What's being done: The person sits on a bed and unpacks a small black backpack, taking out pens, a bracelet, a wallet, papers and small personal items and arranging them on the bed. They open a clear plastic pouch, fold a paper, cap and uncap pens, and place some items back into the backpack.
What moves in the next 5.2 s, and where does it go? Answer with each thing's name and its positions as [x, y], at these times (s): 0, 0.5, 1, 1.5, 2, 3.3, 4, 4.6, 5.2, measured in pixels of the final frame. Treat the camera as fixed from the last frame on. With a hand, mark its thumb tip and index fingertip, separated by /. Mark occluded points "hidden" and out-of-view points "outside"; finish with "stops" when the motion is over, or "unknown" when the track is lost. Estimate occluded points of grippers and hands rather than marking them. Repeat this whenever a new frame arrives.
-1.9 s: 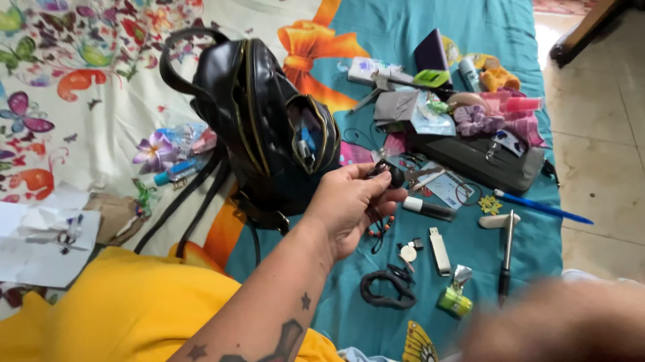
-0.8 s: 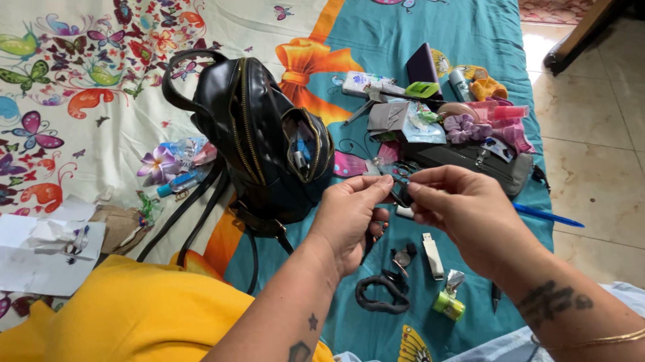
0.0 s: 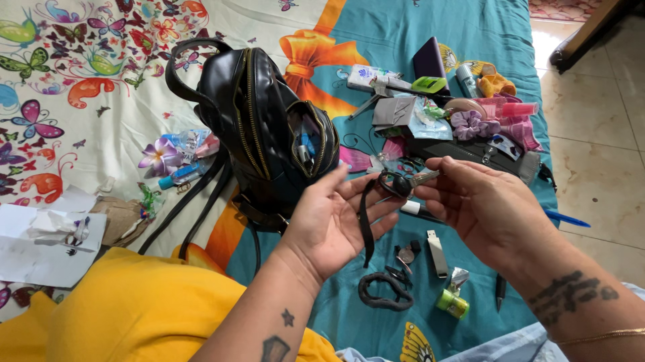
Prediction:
keys with black fob and strap: [398, 184] [349, 201] [383, 184] [384, 155] [381, 160] [337, 114] hidden hidden hidden
small black backpack: [264, 133] [264, 133] [254, 133] [258, 134] [262, 135] [247, 128] [253, 131] [250, 134] [272, 133]
left hand: [343, 165]/[377, 175] [344, 162]/[360, 168] [359, 149]/[352, 138] [336, 169]/[311, 156] [341, 186]/[326, 154] [332, 184]/[320, 156] [343, 198]/[332, 168] [330, 199]/[323, 165] [395, 258]/[381, 239]
right hand: [450, 162]/[433, 164] [420, 180]/[403, 178] [383, 152]/[371, 158] [385, 156]/[377, 152] [391, 164]/[384, 166] [354, 124]/[350, 119] [340, 154]/[344, 146] [347, 164]/[339, 156] [458, 236]/[450, 227]

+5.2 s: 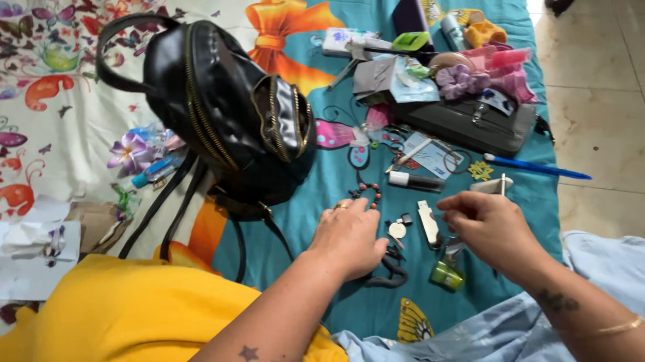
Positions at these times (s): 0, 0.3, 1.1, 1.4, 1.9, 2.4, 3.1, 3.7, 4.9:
round red keychain: hidden hidden hidden [397, 175] [413, 195] [404, 197] [345, 206] [109, 190] [106, 235]
gold ring: hidden hidden hidden [411, 139] [423, 120] [443, 119] [368, 154] [357, 147] [411, 141]
left hand: [384, 243]/[370, 225] [382, 246]/[368, 230] [383, 229]/[377, 215] [378, 191]/[381, 182] [385, 174]/[408, 165] [381, 173]/[400, 165] [348, 178]/[360, 182] [81, 181]/[92, 176] [365, 144]/[379, 137]
right hand: [450, 216]/[441, 206] [425, 172]/[420, 163] [421, 160]/[420, 152] [419, 151]/[414, 148] [434, 130]/[423, 128] [450, 131]/[439, 126] [369, 165]/[364, 168] [367, 155]/[361, 163] [430, 147]/[408, 152]

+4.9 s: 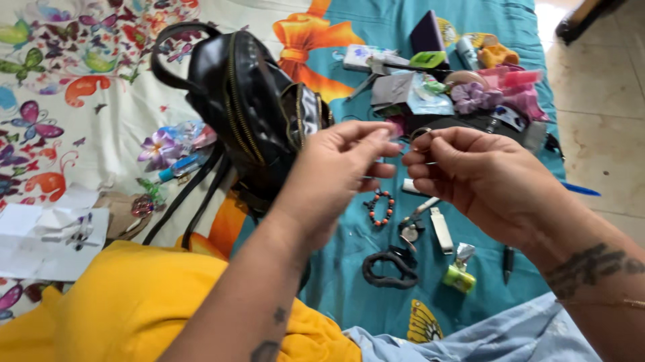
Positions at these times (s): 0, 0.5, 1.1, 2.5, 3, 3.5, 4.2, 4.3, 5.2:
gold ring: [420, 135] [425, 145] [381, 161] hidden hidden hidden hidden hidden hidden
slim white tool with metal tip: [421, 209] [421, 209] [421, 209] [421, 209] [421, 209] [421, 209] [421, 209] [421, 209] [444, 198]
white paper with crumpled wrappers: [50, 239] [50, 239] [50, 239] [50, 239] [50, 239] [50, 239] [83, 206] [82, 204] [74, 222]
left hand: [379, 133]/[391, 129] [424, 158]/[421, 141] [373, 169]/[377, 151] [306, 204]/[301, 208] [200, 162]/[192, 172] [199, 171]/[191, 165] [143, 207]/[130, 202] [134, 198]/[123, 202] [143, 93]/[137, 93]
right hand: [438, 139]/[417, 145] [434, 162]/[420, 162] [389, 172]/[400, 151] [421, 226]/[416, 217] [416, 235]/[411, 229] [415, 230]/[411, 223] [414, 228]/[410, 224] [417, 226]/[414, 225] [415, 201]/[415, 191]

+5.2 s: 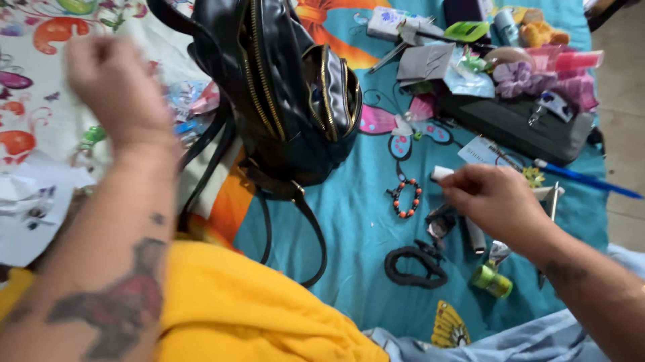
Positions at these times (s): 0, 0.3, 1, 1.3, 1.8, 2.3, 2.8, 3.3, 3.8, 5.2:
slim white tool with metal tip: [494, 196] [506, 198] [452, 196] [387, 166] [379, 173] [395, 176] [384, 172] [397, 192] stops
black hair tie: [415, 267] [415, 267] [415, 267] [415, 267] [415, 267] [415, 267] [415, 267] [415, 267] [415, 267] [506, 187]
small crumpled white scrap: [402, 126] [402, 126] [402, 126] [402, 126] [434, 149] [411, 160] [390, 170] [370, 180] hidden hidden
left hand: [134, 48]/[127, 47] [383, 134]/[384, 137] [427, 208]/[430, 186] [386, 185]/[395, 176] [389, 170]/[379, 146] [388, 180]/[396, 177] [373, 169]/[377, 176] [350, 148]/[372, 156] [183, 139]/[180, 134] [429, 239]/[432, 224]
right hand: [442, 198]/[441, 185] [427, 225]/[424, 206] [463, 162]/[461, 151] [413, 131]/[412, 118] [432, 153]/[436, 148] [451, 126]/[442, 111] [454, 139]/[451, 128] [402, 180]/[404, 166] [442, 188]/[434, 178] [496, 196]/[505, 179]

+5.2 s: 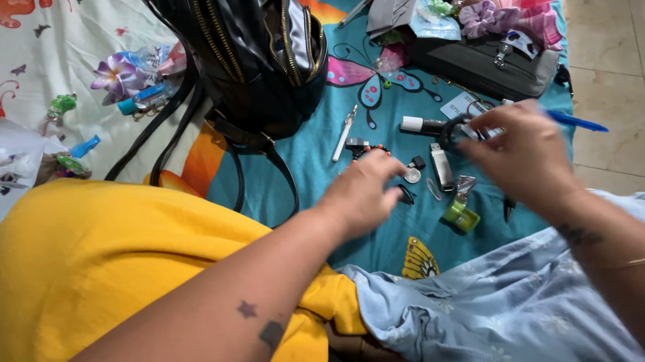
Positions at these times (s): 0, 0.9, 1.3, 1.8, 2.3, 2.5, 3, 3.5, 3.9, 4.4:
small black USB adapter: [417, 163] [432, 158] [431, 142] [432, 138] [438, 134] [440, 132] [436, 130] [431, 133] [426, 136] [376, 122]
small dark gray USB adapter: [357, 144] [365, 151] [375, 137] [399, 127] [397, 127] [392, 128] [387, 133] [364, 150] [358, 130] [345, 122]
left hand: [396, 193]/[400, 180] [355, 156]/[360, 148] [378, 132]/[377, 123] [387, 122]/[396, 125] [385, 121]/[388, 112] [384, 123]/[389, 114] [386, 129]/[390, 117] [392, 130]/[393, 132] [414, 127]/[426, 127] [370, 113]/[378, 122]
right hand: [458, 149]/[467, 133] [445, 155]/[437, 149] [446, 144]/[434, 131] [444, 142]/[433, 126] [452, 139]/[432, 122] [455, 138]/[431, 119] [455, 135]/[430, 118] [447, 140]/[437, 117] [447, 140]/[438, 121] [436, 142]/[427, 128]

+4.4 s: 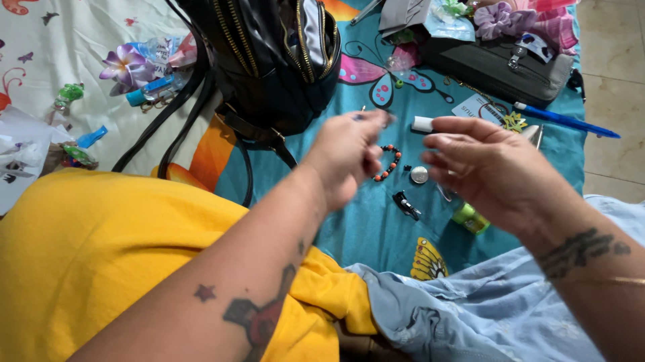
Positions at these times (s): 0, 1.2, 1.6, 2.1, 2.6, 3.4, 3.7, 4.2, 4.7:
small black USB adapter: [388, 120] [371, 126] [384, 128] [391, 131] [393, 138] [393, 146] [391, 150] [387, 155] [360, 148]
small dark gray USB adapter: [360, 118] hidden hidden [364, 127] [367, 129] [367, 133] hidden hidden hidden
black snap hair clip: [406, 205] hidden [416, 123] [413, 128] [405, 132] [400, 144] [399, 149] [396, 157] [370, 139]
left hand: [381, 111]/[389, 119] [365, 125]/[381, 122] [376, 125]/[394, 125] [382, 123]/[397, 125] [387, 126]/[399, 129] [388, 132]/[400, 137] [387, 142]/[397, 145] [383, 148]/[391, 148] [367, 127]/[377, 132]
right hand: [448, 141]/[438, 127] [418, 163]/[417, 157] [433, 122]/[423, 114] [427, 125]/[422, 116] [426, 125]/[420, 118] [418, 137]/[413, 132] [413, 139]/[410, 138] [422, 140]/[415, 139] [447, 176]/[439, 184]

